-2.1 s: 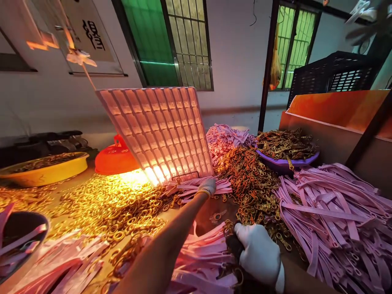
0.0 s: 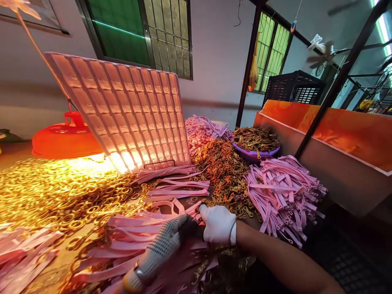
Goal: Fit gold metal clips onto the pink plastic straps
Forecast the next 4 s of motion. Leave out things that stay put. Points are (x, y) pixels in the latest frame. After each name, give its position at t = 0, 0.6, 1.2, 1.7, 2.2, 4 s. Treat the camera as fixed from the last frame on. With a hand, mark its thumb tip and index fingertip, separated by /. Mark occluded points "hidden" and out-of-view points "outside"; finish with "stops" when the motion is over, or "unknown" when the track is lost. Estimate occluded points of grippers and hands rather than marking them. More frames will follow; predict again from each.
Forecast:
pink plastic strap: (164, 218) (153, 228) (156, 224) (170, 218) (170, 218) hidden
left hand: (195, 222)/(192, 232) (196, 218)/(197, 227) (198, 223)/(197, 229) (146, 199)/(160, 206) (179, 214)/(184, 206) (211, 165)/(208, 166)

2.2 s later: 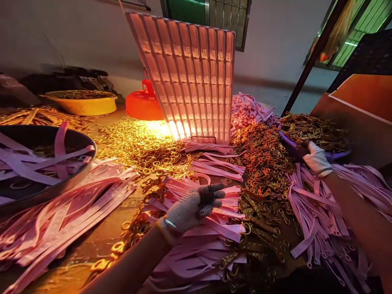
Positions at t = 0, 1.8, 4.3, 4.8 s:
left hand: (217, 196)/(222, 188) (250, 150)/(246, 151) (207, 174)/(215, 170) (215, 183)/(218, 171)
right hand: (299, 148)/(296, 148) (256, 189)/(248, 177) unknown

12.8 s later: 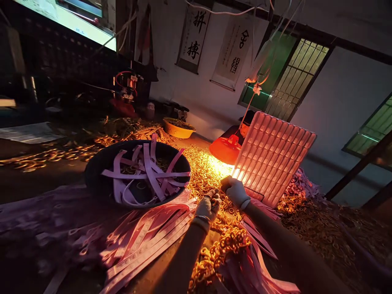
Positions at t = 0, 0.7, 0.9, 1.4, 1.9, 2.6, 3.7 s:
handful of gold metal clips: (214, 200) (221, 198) (220, 200) (229, 205) (265, 228) hidden hidden
left hand: (217, 191)/(216, 190) (222, 191)/(225, 189) (223, 193)/(226, 190) (230, 194)/(231, 196) (271, 224)/(270, 218) unknown
right hand: (224, 189)/(221, 186) (225, 200)/(222, 195) (225, 202)/(224, 199) (234, 194)/(237, 194) (278, 218)/(277, 212) outside/(336, 282) outside

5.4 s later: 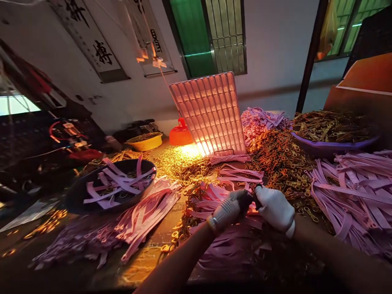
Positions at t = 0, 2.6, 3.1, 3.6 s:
left hand: (251, 194)/(246, 204) (240, 180)/(245, 187) (246, 185)/(244, 192) (250, 187)/(244, 198)
right hand: (260, 202)/(255, 198) (324, 124)/(323, 125) (320, 137)/(320, 135) (309, 143)/(309, 140)

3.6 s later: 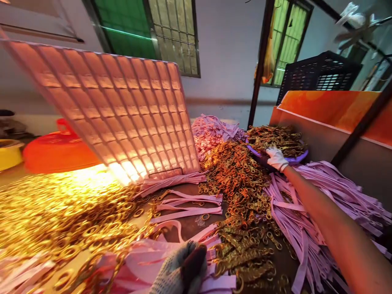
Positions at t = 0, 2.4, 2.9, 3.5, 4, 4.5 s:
gold metal clip: hidden hidden hidden (222, 201) (217, 243) (222, 248)
left hand: (208, 243)/(199, 263) (222, 200)/(218, 199) (222, 207)/(218, 204) (220, 202)/(217, 207) (217, 265)/(212, 276) (218, 275)/(211, 288)
right hand: (267, 159)/(266, 155) (247, 220)/(246, 224) (248, 221)/(245, 223) (239, 222)/(232, 219) (221, 268)/(217, 252) outside/(222, 263)

